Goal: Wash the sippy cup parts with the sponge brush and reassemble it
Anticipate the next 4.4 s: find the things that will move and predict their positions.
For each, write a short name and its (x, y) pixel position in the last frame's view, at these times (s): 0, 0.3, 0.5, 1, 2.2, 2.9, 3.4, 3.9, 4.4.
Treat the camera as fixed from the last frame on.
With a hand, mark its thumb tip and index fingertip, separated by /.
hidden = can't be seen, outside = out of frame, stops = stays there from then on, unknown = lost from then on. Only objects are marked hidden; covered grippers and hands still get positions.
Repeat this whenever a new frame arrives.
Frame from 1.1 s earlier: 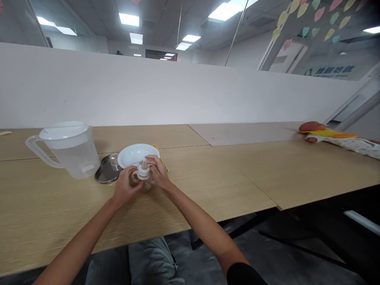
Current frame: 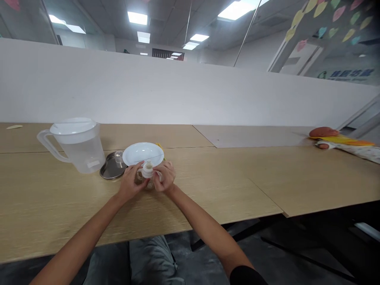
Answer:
clear dome cap: (119, 158) (119, 158) (119, 158) (119, 158) hidden (119, 162) (141, 178) (169, 159) (167, 157)
left hand: (148, 178)/(144, 162) (148, 179)/(144, 160) (148, 179)/(143, 161) (147, 178)/(143, 159) (124, 163)/(124, 157) (121, 164)/(119, 160) (141, 187)/(143, 179) (147, 177)/(139, 159) (143, 162)/(145, 159)
right hand: (153, 173)/(152, 169) (150, 169)/(150, 156) (146, 171)/(149, 156) (147, 172)/(146, 158) (144, 173)/(147, 160) (145, 173)/(147, 162) (142, 188)/(143, 178) (162, 166)/(167, 151) (161, 160)/(167, 152)

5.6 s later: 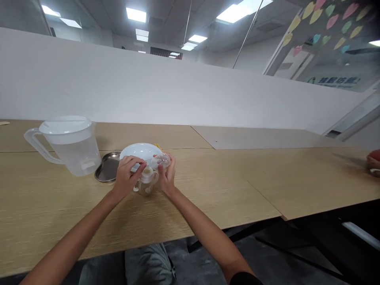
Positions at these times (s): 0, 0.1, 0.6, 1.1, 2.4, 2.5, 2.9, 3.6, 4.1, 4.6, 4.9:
clear dome cap: (164, 161) (163, 161) (161, 162) (161, 162) (161, 162) (161, 161) (164, 161) (148, 168) stops
left hand: (145, 164)/(146, 165) (145, 164)/(145, 166) (144, 162)/(144, 166) (140, 159)/(141, 164) (139, 171)/(140, 176) (147, 192)/(149, 194) (161, 223)/(171, 222) (145, 183)/(144, 170) (146, 185)/(143, 170) (146, 186)/(142, 166) (146, 187)/(142, 166)
right hand: (159, 166)/(163, 154) (158, 167)/(163, 155) (155, 168)/(160, 155) (155, 168)/(161, 155) (155, 167)/(161, 154) (155, 167)/(161, 155) (158, 166)/(164, 153) (147, 174)/(148, 159) (148, 175)/(148, 160) (147, 179)/(151, 161) (146, 179)/(150, 160)

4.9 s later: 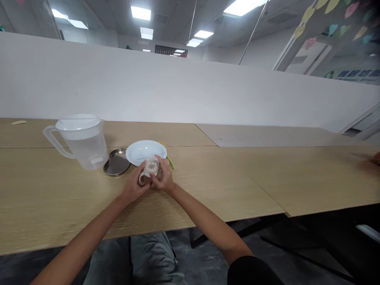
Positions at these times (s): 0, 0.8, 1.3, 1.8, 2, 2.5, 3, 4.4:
clear dome cap: (152, 165) (151, 164) (152, 164) (153, 162) (153, 162) (172, 155) (170, 146) (146, 154)
right hand: (150, 174)/(155, 156) (149, 174)/(154, 156) (144, 172)/(153, 157) (144, 168)/(151, 156) (144, 168)/(151, 157) (158, 158)/(169, 144) (165, 152)/(172, 143) (160, 156)/(154, 155)

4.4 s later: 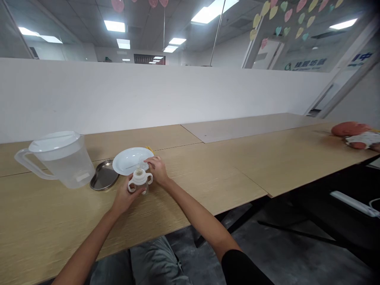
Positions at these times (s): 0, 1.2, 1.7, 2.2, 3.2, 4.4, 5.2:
white spout lid with straw: (140, 173) (140, 173) (140, 173) (140, 174) (140, 175) (145, 165) (153, 152)
right hand: (149, 162)/(143, 163) (134, 175)/(140, 173) (133, 173)/(137, 171) (135, 171)/(137, 173) (146, 171)/(143, 153) (148, 160)/(144, 160) (157, 148)/(152, 149)

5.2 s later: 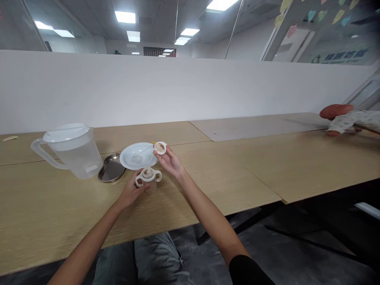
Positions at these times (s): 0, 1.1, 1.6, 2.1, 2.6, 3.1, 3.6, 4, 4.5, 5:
white spout lid with straw: (160, 148) (155, 149) (152, 158) (152, 156) (153, 155) (153, 158) (151, 156) (153, 157) (150, 160) (140, 163)
right hand: (164, 144)/(159, 144) (160, 146)/(160, 146) (151, 162)/(154, 154) (152, 161)/(155, 157) (154, 160)/(157, 156) (154, 161)/(152, 152) (157, 160)/(147, 152) (154, 159)/(153, 153) (153, 161)/(151, 154) (158, 156)/(157, 155)

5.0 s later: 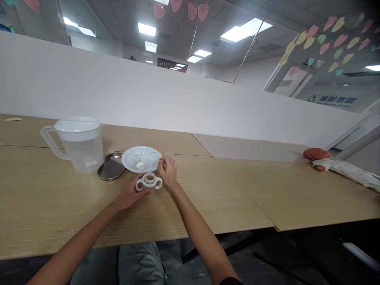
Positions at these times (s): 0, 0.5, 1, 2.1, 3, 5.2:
left hand: (150, 191)/(149, 175) (150, 191)/(148, 175) (151, 191)/(149, 175) (151, 198)/(146, 172) (51, 123)/(52, 133) (54, 131)/(45, 135)
right hand: (159, 162)/(158, 160) (162, 160)/(160, 156) (155, 164)/(150, 161) (157, 167)/(153, 164) (168, 163)/(165, 163) (167, 163)/(164, 163)

